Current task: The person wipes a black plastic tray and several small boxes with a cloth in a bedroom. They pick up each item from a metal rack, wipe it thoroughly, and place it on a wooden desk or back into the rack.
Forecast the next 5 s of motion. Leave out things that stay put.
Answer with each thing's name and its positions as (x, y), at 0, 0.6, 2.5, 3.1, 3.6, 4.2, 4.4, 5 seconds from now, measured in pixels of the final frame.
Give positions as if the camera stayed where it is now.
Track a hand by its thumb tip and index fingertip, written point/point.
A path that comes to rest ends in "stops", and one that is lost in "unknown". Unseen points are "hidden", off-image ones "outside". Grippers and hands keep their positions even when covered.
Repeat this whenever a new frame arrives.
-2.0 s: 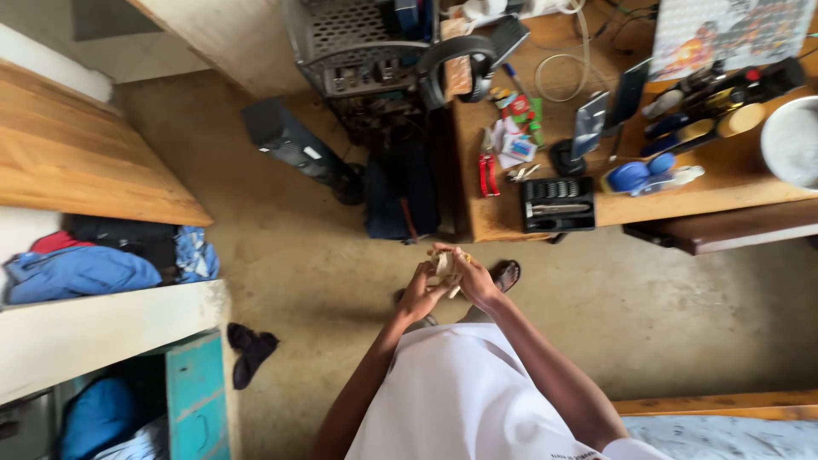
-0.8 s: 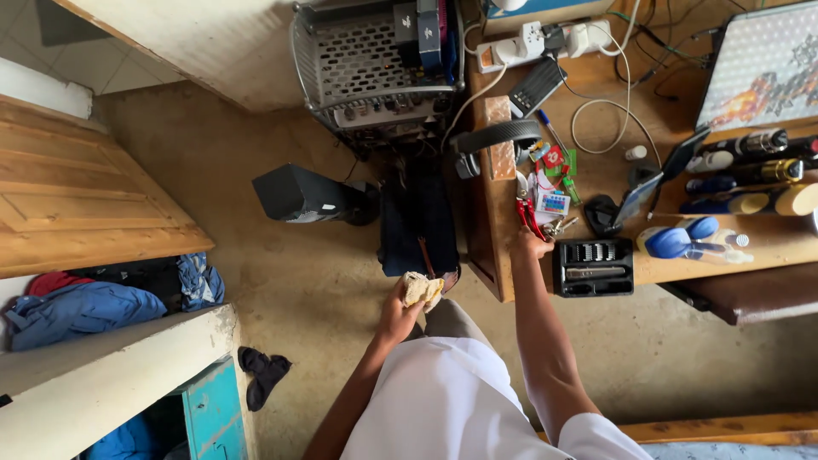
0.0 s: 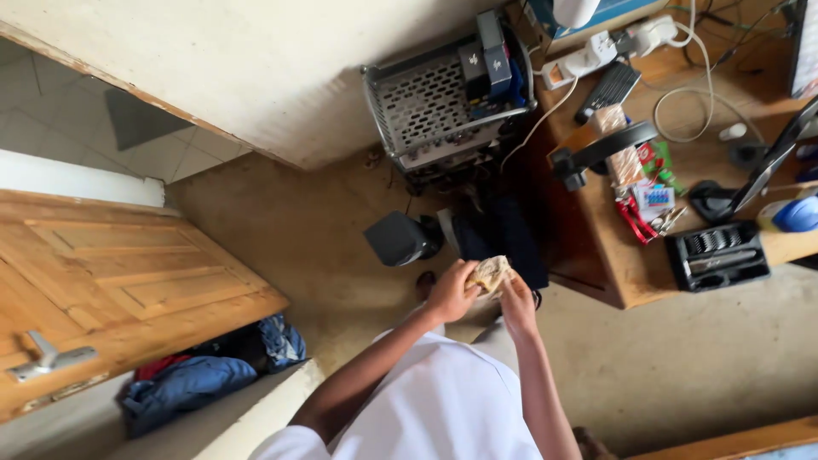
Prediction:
cream cloth with yellow edging: (488, 275) (460, 328) (455, 218) (441, 236) (455, 241) (437, 192) (446, 216) (461, 302)
small black box: (473, 68) (473, 68) (483, 88) (469, 95) (437, 96) (428, 149) (427, 182) (407, 270)
left hand: (478, 287)/(480, 265) (439, 294)/(452, 282) (490, 112)/(473, 66) (470, 111)/(464, 72) (425, 95)/(431, 51) (412, 123)/(457, 122) (413, 160)/(459, 151) (392, 218)/(448, 213)
right hand: (504, 275)/(494, 266) (486, 349)/(476, 357) (446, 209)/(452, 203) (454, 235)/(452, 226) (441, 258)/(454, 248) (406, 205)/(432, 171) (427, 233)/(443, 202) (453, 305)/(462, 278)

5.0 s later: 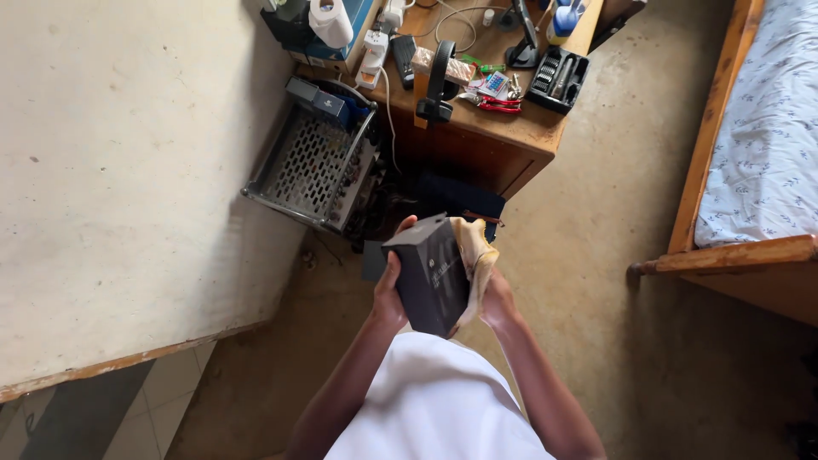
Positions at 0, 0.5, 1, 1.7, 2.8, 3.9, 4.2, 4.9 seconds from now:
cream cloth with yellow edging: (476, 262) (444, 275) (439, 291) (500, 310) (625, 343) (680, 239) (696, 213) (761, 128)
small black box: (428, 273) (398, 288) (408, 338) (471, 325) (638, 333) (674, 177) (690, 159) outside
left hand: (389, 252)/(412, 216) (412, 297)/(381, 256) (425, 330)/(402, 292) (481, 330)/(450, 291) (632, 316)/(609, 279) (688, 184)/(649, 142) (701, 161)/(662, 124) outside/(801, 45)
right hand: (474, 269)/(460, 249) (452, 287)/(443, 267) (431, 324)/(422, 303) (494, 375)/(530, 343) (624, 371)/(614, 342) (657, 250)/(668, 228) (702, 234)/(695, 219) (752, 153)/(740, 134)

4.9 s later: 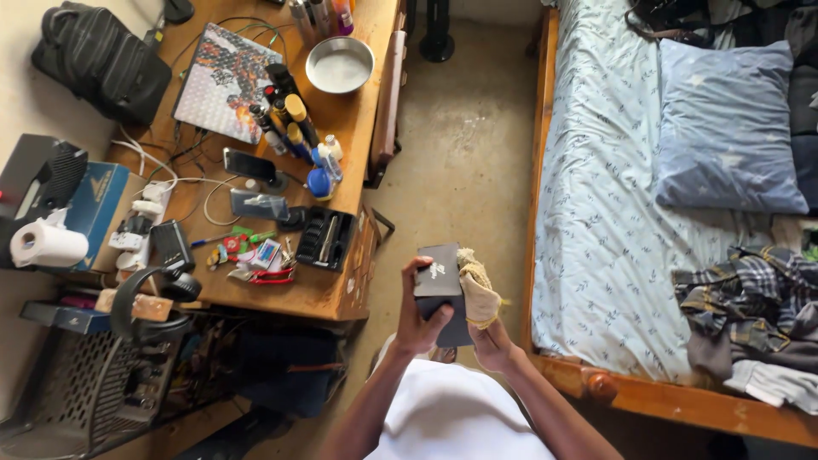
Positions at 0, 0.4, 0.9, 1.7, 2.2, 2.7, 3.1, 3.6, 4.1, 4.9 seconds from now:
cream cloth with yellow edging: (478, 289) (488, 234) (504, 94) (528, 48) (482, 26) (466, 82) (439, 105) (422, 105) (411, 87) (400, 123)
small black box: (441, 291) (432, 174) (465, 132) (493, 14) (481, 38) (435, 68) (418, 118) (384, 108) (397, 113) (404, 163)
left hand: (449, 308)/(425, 258) (418, 173)/(411, 144) (463, 110)/(476, 104) (500, 32)/(474, 1) (494, 42)/(459, 19) (431, 69)/(393, 66) (420, 95)/(368, 102) (423, 91)/(352, 118) (403, 118)/(357, 133) (404, 186)/(379, 180)
right hand: (471, 320)/(463, 296) (493, 258)/(483, 244) (481, 109)/(487, 86) (530, 46)/(525, 38) (492, 32)/(472, 14) (483, 78)/(465, 77) (445, 132)/(424, 121) (421, 122)/(408, 102) (421, 82)/(396, 97) (411, 127)/(392, 136)

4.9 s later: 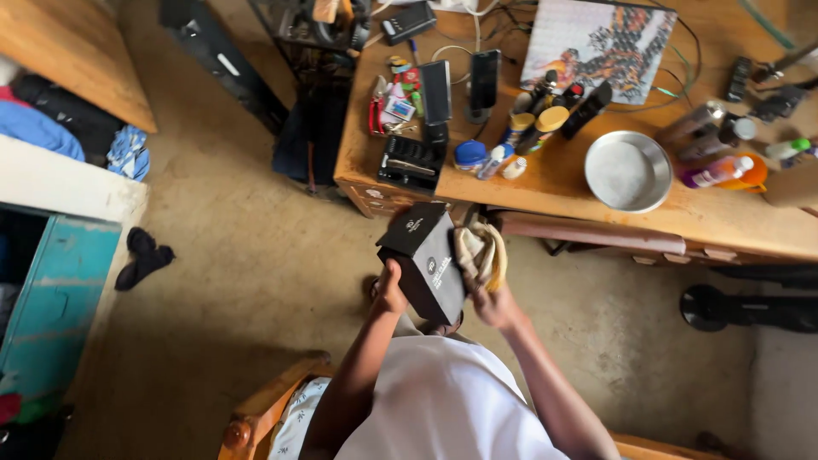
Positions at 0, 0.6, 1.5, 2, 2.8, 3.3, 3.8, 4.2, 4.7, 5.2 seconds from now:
cream cloth with yellow edging: (481, 257) (374, 250) (225, 142) (226, 150) (172, 107) (28, 38) (73, 5) outside outside outside
small black box: (423, 261) (292, 208) (204, 176) (179, 167) (126, 97) (60, 34) outside outside outside outside
left hand: (385, 261)/(410, 232) (237, 209)/(267, 168) (220, 185)/(177, 186) (170, 175)/(153, 172) (97, 102)/(116, 102) (42, 34)/(74, 37) outside outside outside outside
right hand: (472, 271)/(467, 247) (370, 263)/(365, 230) (241, 143)/(210, 150) (228, 146)/(210, 155) (158, 113)/(175, 108) (20, 57)/(17, 21) (65, 20)/outside outside outside outside

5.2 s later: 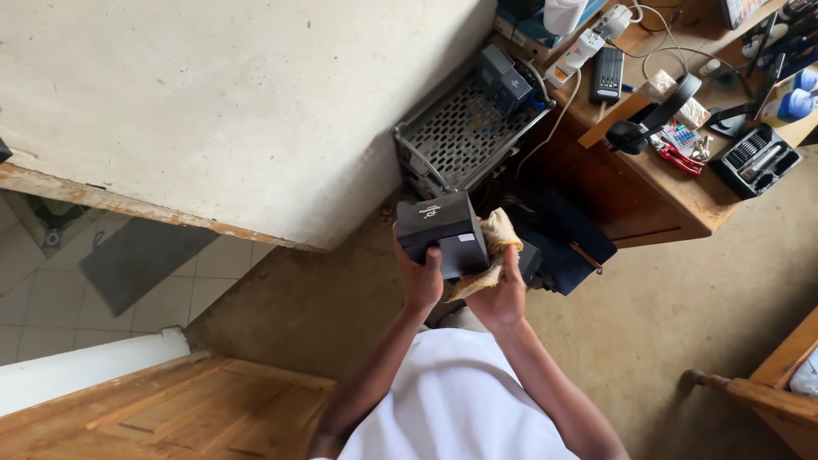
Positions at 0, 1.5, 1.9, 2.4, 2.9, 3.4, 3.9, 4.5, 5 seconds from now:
cream cloth with yellow edging: (495, 249) (572, 245) (597, 250) (647, 247) (565, 252) (575, 244) (576, 256) (491, 211) (514, 224)
small black box: (441, 235) (527, 234) (555, 239) (563, 248) (538, 251) (539, 247) (526, 223) (491, 190) (465, 147)
left hand: (437, 253)/(416, 221) (532, 255)/(516, 214) (559, 265)/(550, 205) (560, 272)/(551, 212) (548, 271)/(553, 221) (548, 271)/(542, 218) (525, 235)/(522, 190) (484, 211)/(494, 164) (476, 158)/(456, 145)
right hand: (511, 245)/(479, 225) (559, 265)/(560, 219) (587, 271)/(582, 241) (623, 252)/(639, 234) (569, 259)/(569, 236) (581, 250)/(579, 228) (592, 247)/(589, 234) (507, 201)/(496, 201) (538, 226)/(529, 219)

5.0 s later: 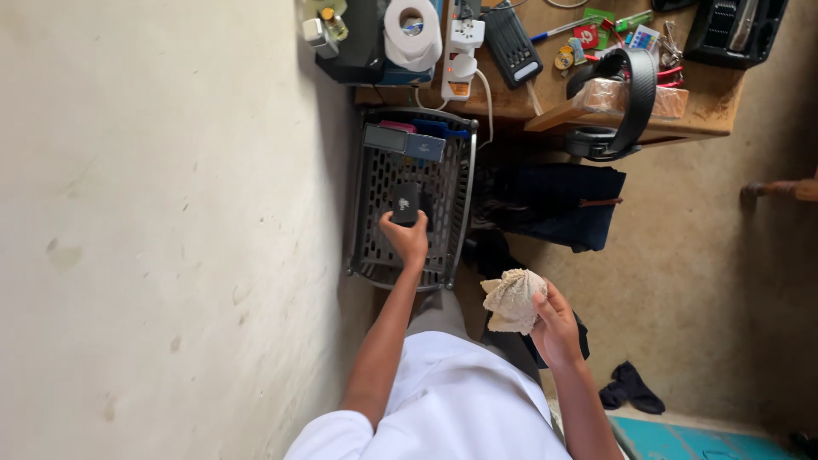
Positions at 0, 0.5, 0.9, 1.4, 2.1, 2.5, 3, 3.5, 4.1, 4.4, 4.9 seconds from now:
cream cloth with yellow edging: (514, 300) (527, 305) (547, 309) (550, 309) (552, 308) (566, 301) (617, 321) (715, 443) outside outside outside
small black box: (406, 203) (406, 202) (408, 201) hidden hidden (425, 208) stops
small blue box: (424, 147) (424, 147) (424, 147) (427, 145) (465, 175) (527, 267) (679, 448) outside outside outside outside
left hand: (425, 210)/(397, 208) (426, 189)/(399, 207) (427, 200)/(383, 200) (421, 156)/(428, 130) (440, 193)/(439, 159) (468, 256)/(454, 196) (584, 336)/(571, 310) (689, 387)/(669, 361) outside/(775, 428) outside/(814, 378) outside
right hand: (539, 295)/(523, 276) (547, 317)/(542, 282) (560, 326)/(563, 286) (552, 332)/(571, 295) (565, 329)/(573, 289) (570, 329)/(595, 286) (607, 367)/(602, 335) outside/(705, 432) outside outside outside

